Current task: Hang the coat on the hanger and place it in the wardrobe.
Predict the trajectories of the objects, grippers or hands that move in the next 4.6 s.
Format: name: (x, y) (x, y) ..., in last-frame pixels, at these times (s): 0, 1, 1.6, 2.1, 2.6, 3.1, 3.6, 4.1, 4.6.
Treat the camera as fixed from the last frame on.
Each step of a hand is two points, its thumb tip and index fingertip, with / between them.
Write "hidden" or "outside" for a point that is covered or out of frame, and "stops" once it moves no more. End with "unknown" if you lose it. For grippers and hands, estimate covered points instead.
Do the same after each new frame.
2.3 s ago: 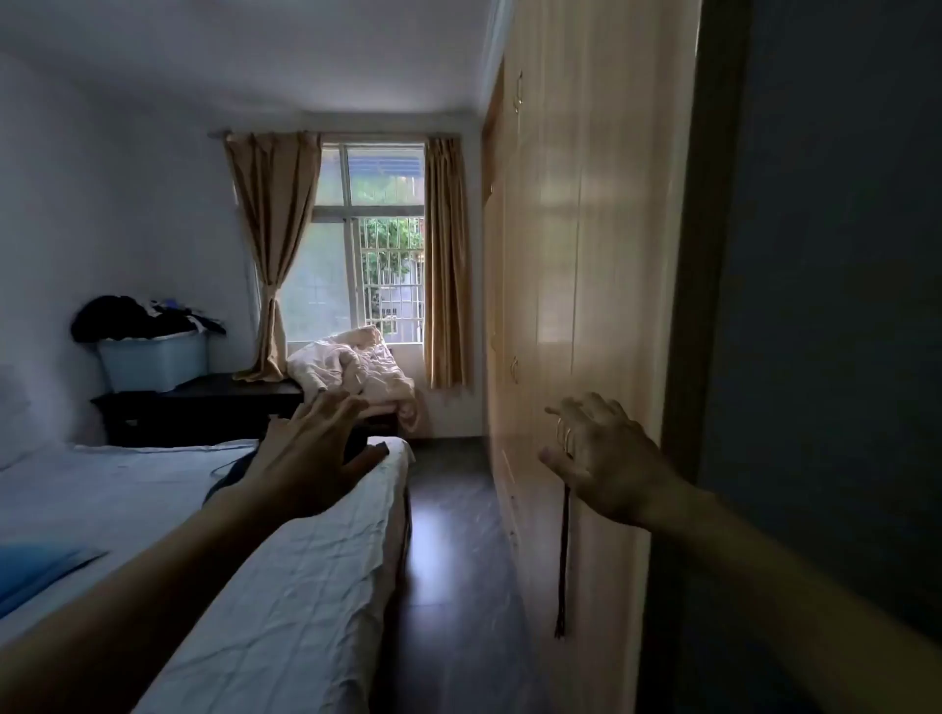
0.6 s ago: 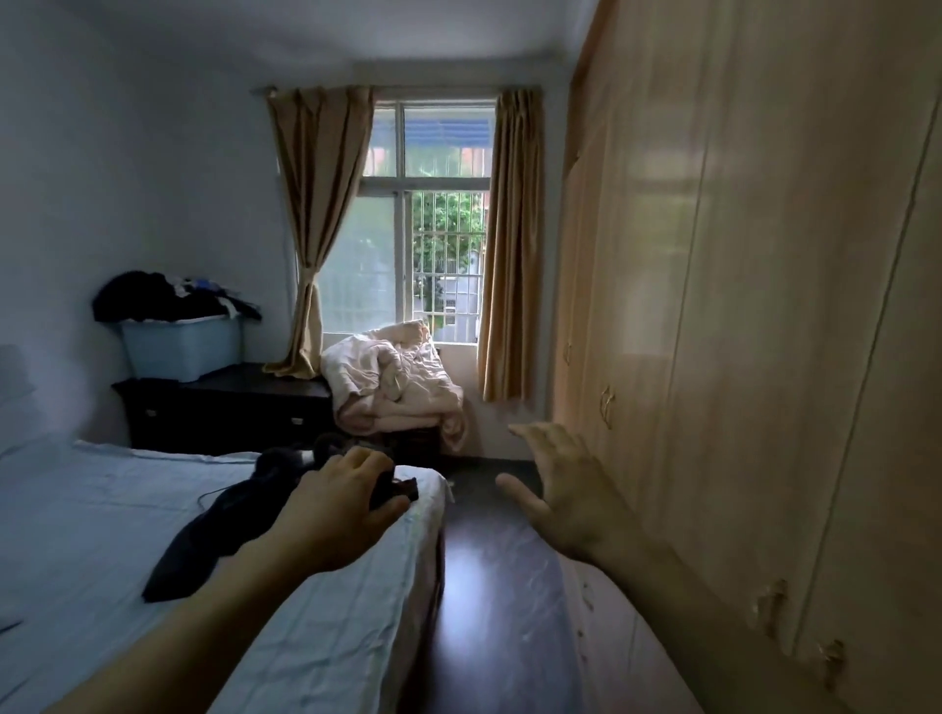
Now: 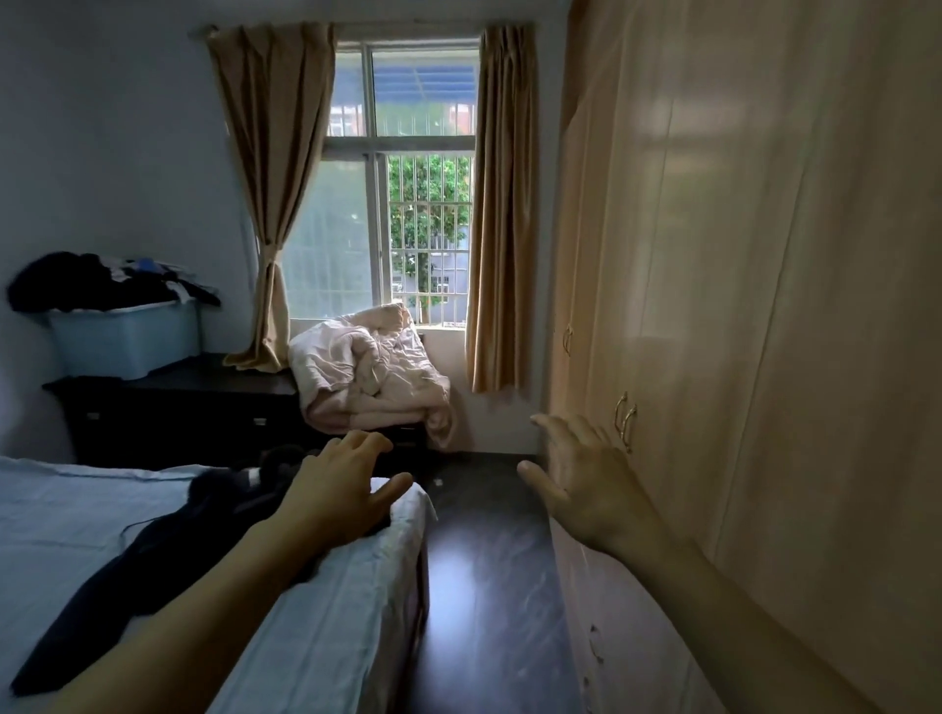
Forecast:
left hand: (411, 472)/(392, 443) (460, 352)/(450, 347) (446, 333)/(437, 330) (412, 327)/(404, 326) (374, 333)/(362, 333) (317, 356)/(305, 362) (289, 387)/(278, 396) (240, 423)/(234, 434) (210, 449)/(208, 462)
right hand: (521, 458)/(533, 407) (498, 342)/(503, 328) (471, 323)/(472, 314) (433, 319)/(432, 314) (391, 319)/(385, 317) (333, 338)/(319, 334) (290, 363)/(272, 362) (225, 396)/(206, 401) (188, 432)/(168, 441)

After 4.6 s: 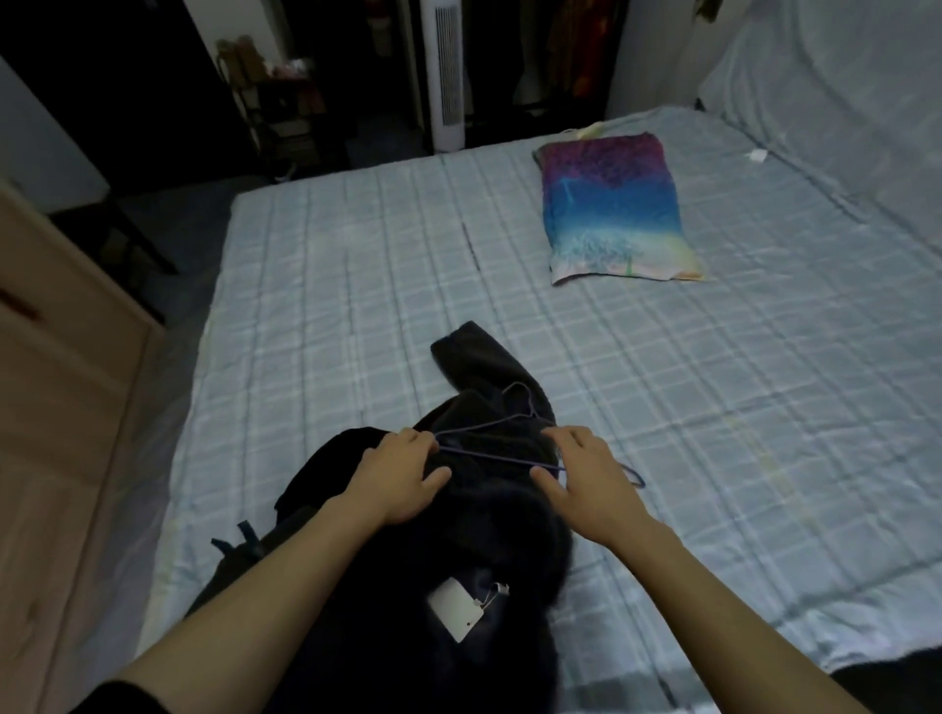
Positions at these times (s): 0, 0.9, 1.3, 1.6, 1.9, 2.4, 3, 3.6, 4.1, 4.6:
purple wire hanger: (523, 439) (526, 435) (515, 430) (507, 409) (494, 421) (504, 441) (562, 504) (569, 559) (577, 560) (632, 638)
left hand: (449, 468)/(434, 454) (457, 456)/(466, 412) (437, 460)/(446, 432) (408, 436)/(411, 409) (357, 440)/(364, 415) (356, 466)/(363, 411) (389, 534)/(382, 485) (376, 577)/(375, 542) (396, 539)/(403, 507) (455, 559)/(477, 501)
right hand: (533, 467)/(545, 431) (536, 498)/(559, 480) (510, 483)/(531, 465) (502, 478)/(536, 432) (502, 487)/(564, 389) (505, 506)/(567, 434) (547, 609)/(639, 534) (556, 686)/(650, 607) (536, 675)/(645, 625) outside

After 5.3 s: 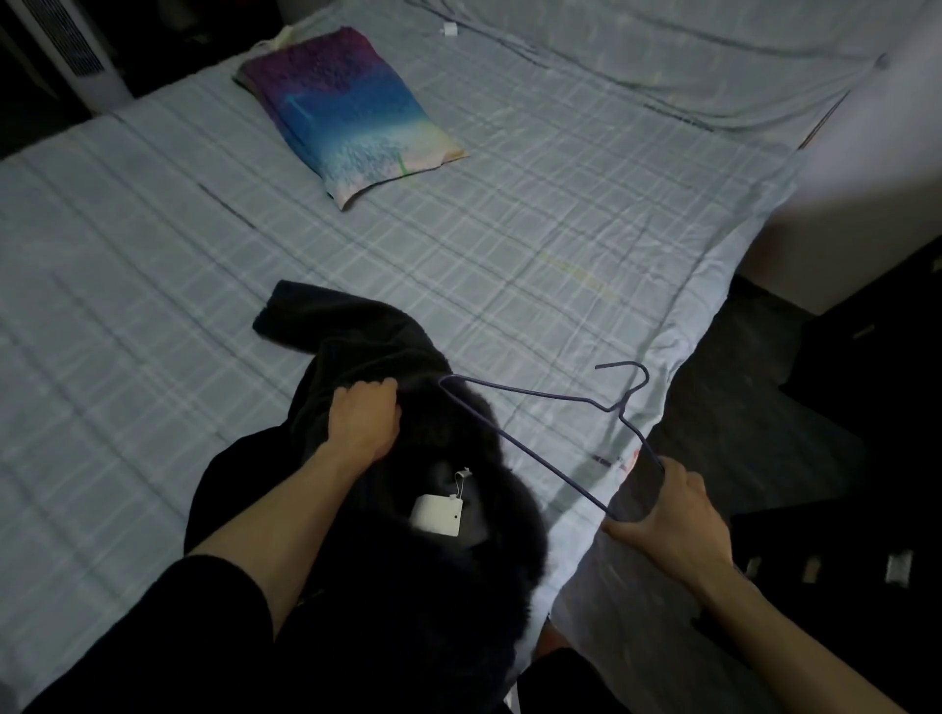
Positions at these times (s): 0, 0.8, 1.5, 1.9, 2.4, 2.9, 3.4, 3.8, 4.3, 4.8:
black fur-collared coat: (375, 552) (375, 552) (374, 507) (375, 503) (375, 494) (363, 476) (362, 484) (365, 488) (366, 488) (333, 482)
purple wire hanger: (589, 445) (547, 406) (444, 357) (421, 328) (423, 315) (424, 304) (411, 319) (408, 322) (403, 327) (336, 269)
left hand: (394, 400)/(387, 398) (368, 293)/(365, 300) (259, 330)/(273, 327) (342, 353)/(351, 348) (364, 357)/(351, 350) (329, 287)/(328, 283) (322, 281)/(337, 254) (337, 336)/(333, 286) (334, 322)/(349, 274) (227, 269)/(253, 204)
right hand: (597, 524)/(658, 461) (550, 494)/(611, 426) (447, 445)/(503, 364) (426, 418)/(465, 328) (437, 399)/(467, 324) (443, 389)/(469, 315) (432, 399)/(460, 324) (431, 405)/(457, 326) (441, 405)/(464, 321) (405, 360)/(444, 270)

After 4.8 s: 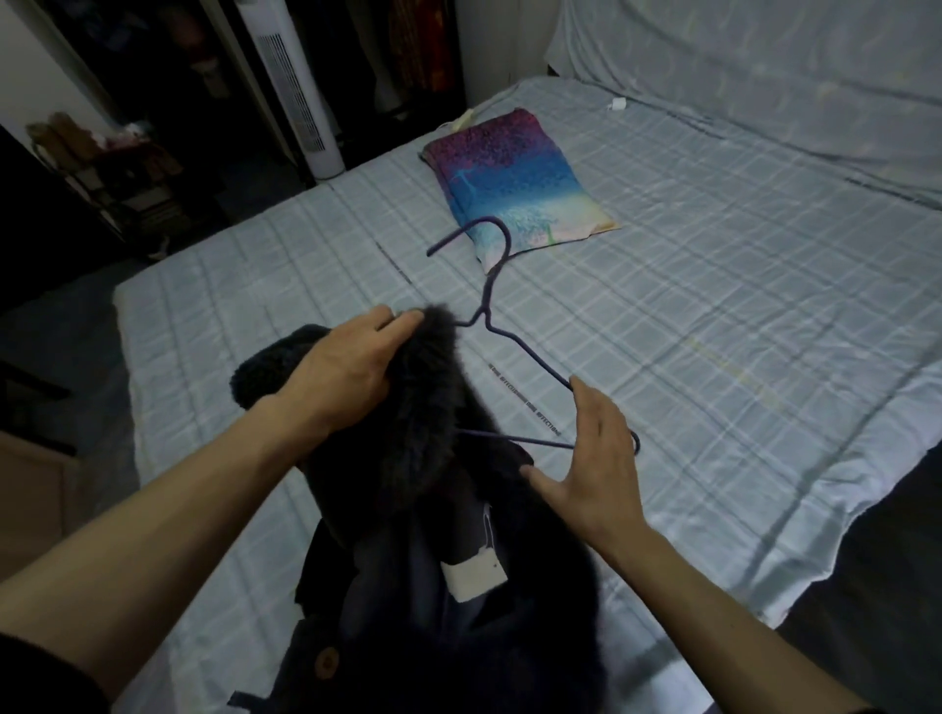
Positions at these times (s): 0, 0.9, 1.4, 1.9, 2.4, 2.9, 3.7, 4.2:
black fur-collared coat: (434, 545) (328, 652) (320, 628) (269, 661) (261, 656) (260, 649) (297, 630) (284, 630)
purple wire hanger: (474, 371) (210, 416) (107, 435) (3, 454) (22, 462) (64, 500) (237, 426) (187, 418)
left hand: (385, 363)/(416, 310) (39, 489)/(67, 397) outside outside outside outside (121, 520)/(95, 425) (94, 513)/(64, 425)
right hand: (523, 465)/(577, 382) (467, 547)/(463, 513) (507, 373)/(473, 321) (478, 266)/(420, 217) (472, 236)/(423, 190) (450, 250)/(402, 208) (301, 359)/(291, 319) (209, 422)/(164, 351)

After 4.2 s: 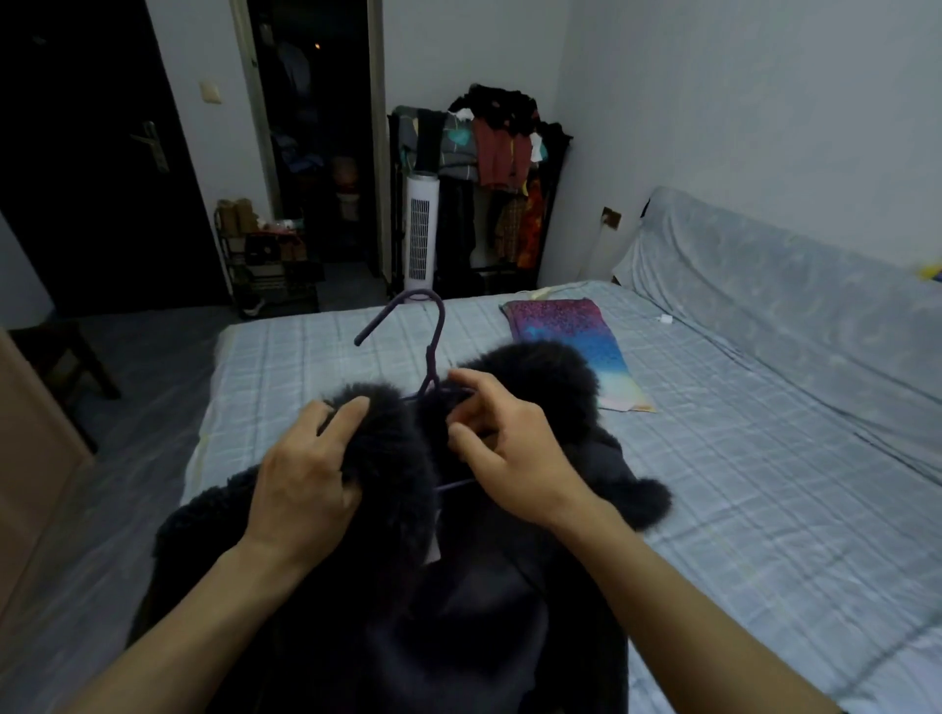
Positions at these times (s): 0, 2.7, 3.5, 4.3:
black fur-collared coat: (427, 589) (485, 486) (446, 513) (433, 536)
purple wire hanger: (431, 420) (406, 414) (388, 381) (386, 401)
left hand: (339, 461)/(356, 400) (333, 457)/(327, 401) (314, 434)/(315, 373) (293, 458)/(299, 395)
right hand: (456, 424)/(448, 377) (553, 335)/(549, 320) (523, 420)/(509, 392) (507, 408)/(510, 399)

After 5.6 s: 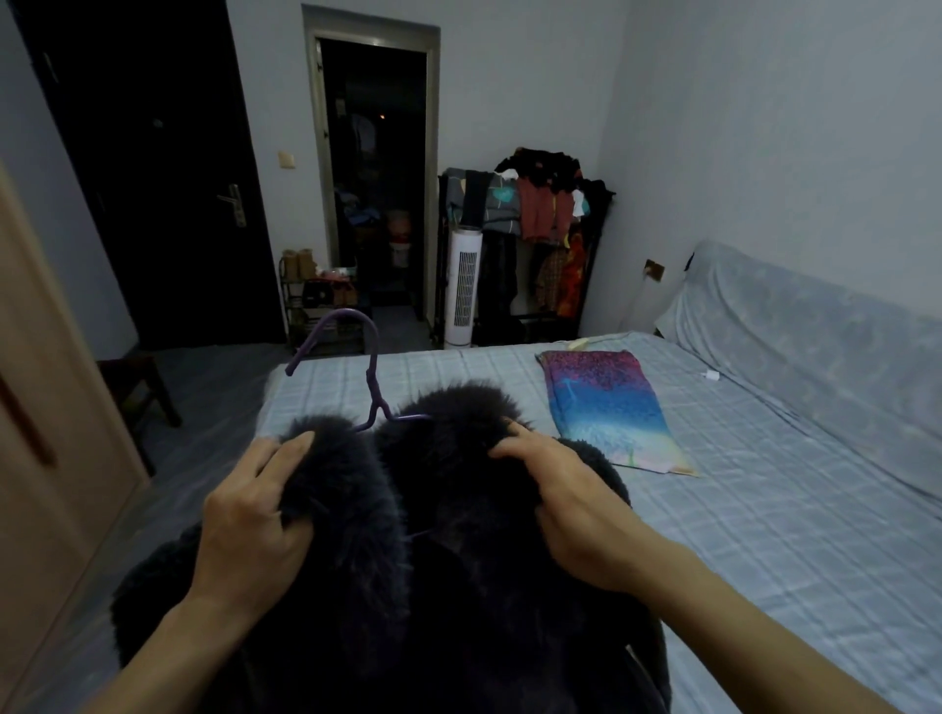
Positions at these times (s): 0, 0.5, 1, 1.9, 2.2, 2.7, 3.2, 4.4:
black fur-collared coat: (419, 589) (427, 601) (421, 610) (445, 591) (453, 544) (443, 429) (508, 550) hidden
purple wire hanger: (383, 439) (403, 451) (405, 458) (466, 432) (480, 350) (530, 38) (621, 45) hidden
left hand: (295, 499)/(315, 439) (311, 498)/(327, 447) (314, 522)/(335, 453) (394, 478)/(406, 429) (415, 398)/(414, 349) (357, 156)/(344, 27) (358, 177)/(395, 49) unknown
right hand: (531, 494)/(486, 444) (495, 480)/(476, 430) (503, 478)/(495, 448) (502, 461)/(505, 457) (512, 376)/(513, 366) (602, 68)/(596, 60) (711, 94)/(690, 83) unknown

